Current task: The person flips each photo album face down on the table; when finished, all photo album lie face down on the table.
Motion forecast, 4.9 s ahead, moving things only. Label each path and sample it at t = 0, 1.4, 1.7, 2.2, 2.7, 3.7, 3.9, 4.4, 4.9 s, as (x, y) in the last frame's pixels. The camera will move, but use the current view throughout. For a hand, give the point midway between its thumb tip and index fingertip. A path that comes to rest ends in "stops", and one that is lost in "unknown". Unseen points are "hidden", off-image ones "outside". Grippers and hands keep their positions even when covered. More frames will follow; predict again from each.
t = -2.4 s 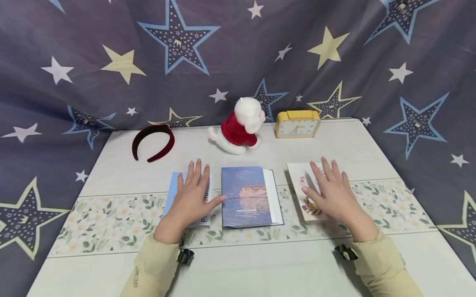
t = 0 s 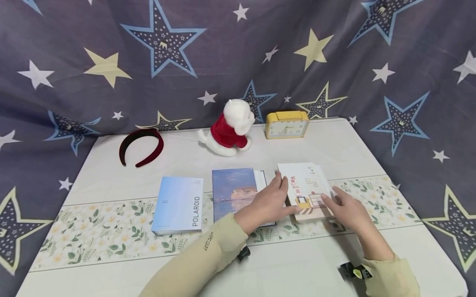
white illustrated photo album: (305, 191) (306, 190) (306, 190) (308, 188) (303, 185) (292, 184) stops
left hand: (288, 192) (288, 197) (287, 197) (288, 195) (296, 192) (295, 185) (295, 186) (286, 180) (280, 190)
right hand: (323, 191) (328, 186) (327, 186) (327, 183) (308, 189) (294, 198) (294, 196) (291, 196) (297, 199)

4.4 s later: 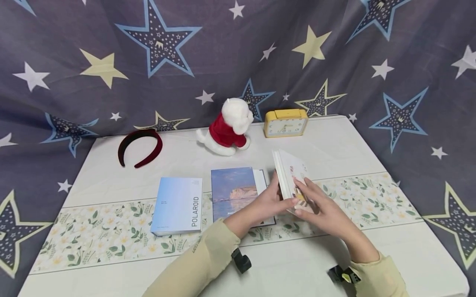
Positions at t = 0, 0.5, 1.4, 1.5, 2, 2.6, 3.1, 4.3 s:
white illustrated photo album: (293, 181) (294, 184) (304, 184) (303, 184) (297, 186) stops
left hand: (285, 179) (279, 190) (288, 202) (287, 203) (282, 204) (254, 202) (237, 204) unknown
right hand: (290, 195) (296, 198) (308, 197) (308, 197) (297, 197) (271, 200) (258, 202) (257, 196)

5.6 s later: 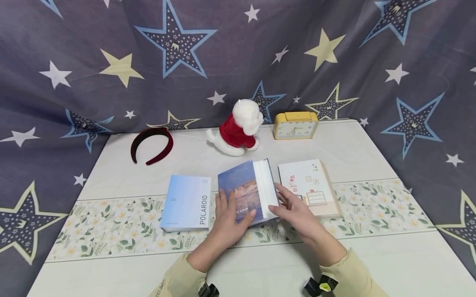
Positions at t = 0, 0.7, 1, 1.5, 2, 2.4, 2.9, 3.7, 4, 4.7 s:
left hand: (238, 200) (243, 196) (245, 195) (245, 190) (242, 184) (235, 186) (228, 191) (226, 198) (229, 202) (208, 197)
right hand: (266, 194) (260, 196) (259, 197) (255, 200) (250, 203) (250, 206) (257, 202) (261, 201) (259, 204) (232, 211)

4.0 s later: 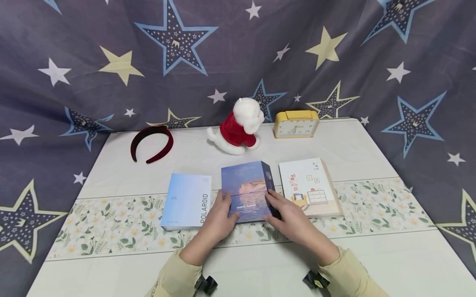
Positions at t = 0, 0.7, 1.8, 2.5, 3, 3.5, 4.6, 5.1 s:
left hand: (230, 201) (209, 195) (176, 200) (177, 200) (177, 199) (172, 199) (183, 193) (183, 192)
right hand: (259, 203) (233, 210) (199, 212) (209, 202) (211, 199) (210, 199) (194, 201) (188, 211)

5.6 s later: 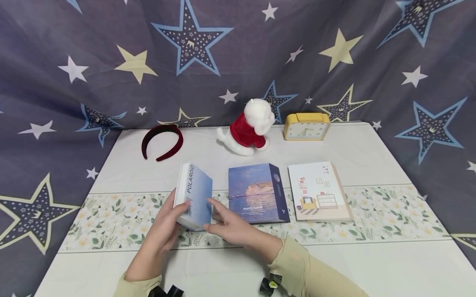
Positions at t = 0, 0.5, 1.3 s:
left hand: (184, 191) (177, 190) (172, 196)

